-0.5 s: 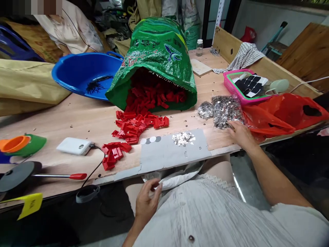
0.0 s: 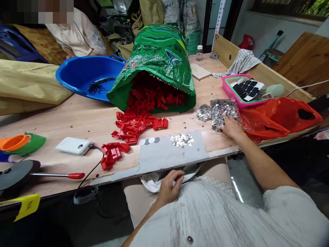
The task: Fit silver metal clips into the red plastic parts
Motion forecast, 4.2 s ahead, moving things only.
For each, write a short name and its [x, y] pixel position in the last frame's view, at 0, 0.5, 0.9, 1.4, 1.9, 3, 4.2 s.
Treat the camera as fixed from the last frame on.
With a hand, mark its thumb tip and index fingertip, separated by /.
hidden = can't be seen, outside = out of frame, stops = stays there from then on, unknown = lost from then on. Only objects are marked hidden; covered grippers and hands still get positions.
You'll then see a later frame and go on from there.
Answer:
left hand: [183, 178]/[185, 176] [180, 175]/[181, 175] [179, 176]/[180, 174] [180, 174]/[181, 174] [177, 176]/[178, 175] stops
right hand: [219, 126]/[224, 121] [215, 126]/[216, 118] [217, 129]/[220, 123] [211, 126]/[214, 119] [215, 128]/[220, 124] [219, 127]/[222, 122] [205, 137]/[206, 129]

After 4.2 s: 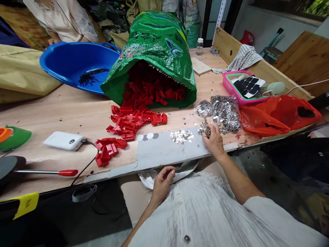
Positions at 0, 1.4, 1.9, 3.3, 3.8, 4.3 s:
right hand: [205, 133]/[206, 125] [220, 126]/[217, 125] [219, 139]/[219, 139] [235, 146]/[234, 138] [235, 149]/[239, 139] [236, 149]/[240, 138]

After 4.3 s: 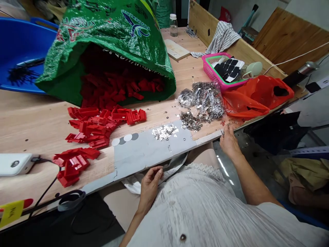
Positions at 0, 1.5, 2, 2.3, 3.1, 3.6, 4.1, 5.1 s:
left hand: [162, 170]/[162, 168] [161, 171]/[160, 169] [161, 171]/[161, 169] [161, 171]/[161, 170] [162, 172]/[162, 171] [169, 171]/[171, 169] [189, 144]/[190, 134] [186, 134]/[189, 132]
right hand: [222, 136]/[225, 125] [230, 123]/[226, 121] [234, 126]/[233, 125] [236, 127]/[232, 125] [213, 125]/[214, 125] [193, 126]/[190, 122] [194, 131]/[187, 129] [195, 130]/[193, 130]

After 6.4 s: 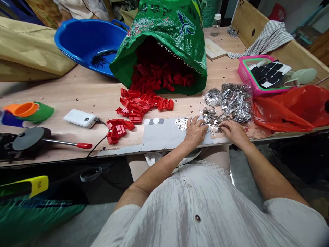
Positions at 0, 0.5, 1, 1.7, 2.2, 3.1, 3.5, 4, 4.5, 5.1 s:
left hand: [206, 130]/[208, 128] [211, 131]/[214, 130] [214, 132]/[215, 133] [217, 131]/[219, 131] [212, 129]/[215, 127] [216, 126]/[218, 128] [217, 126]/[217, 128] [217, 127]/[217, 128] [210, 123]/[213, 123] [203, 122]/[205, 123]
right hand: [222, 127]/[219, 127] [221, 133]/[216, 128] [224, 133]/[221, 132] [222, 130]/[222, 130] [228, 134]/[225, 131] [225, 127]/[222, 125] [228, 126]/[226, 123] [227, 128]/[226, 128] [224, 127]/[219, 124] [223, 125]/[222, 126]

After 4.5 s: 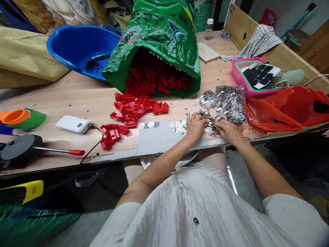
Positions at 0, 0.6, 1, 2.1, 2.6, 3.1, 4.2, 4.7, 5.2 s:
handful of dark silver metal clips: [210, 124] [208, 124] [203, 122] stops
left hand: [205, 125]/[208, 125] [198, 125]/[200, 125] [195, 128]/[197, 129] [195, 130]/[195, 130] [195, 130]/[195, 129] [194, 136]/[194, 136] [206, 131]/[207, 131] [197, 122]/[200, 121] [198, 122]/[200, 122]
right hand: [218, 128]/[214, 126] [217, 127]/[217, 127] [205, 127]/[203, 127] [204, 131]/[202, 130] [202, 131]/[200, 130] [206, 127]/[202, 124] [209, 129]/[206, 129] [207, 129]/[205, 129] [208, 124]/[206, 124]

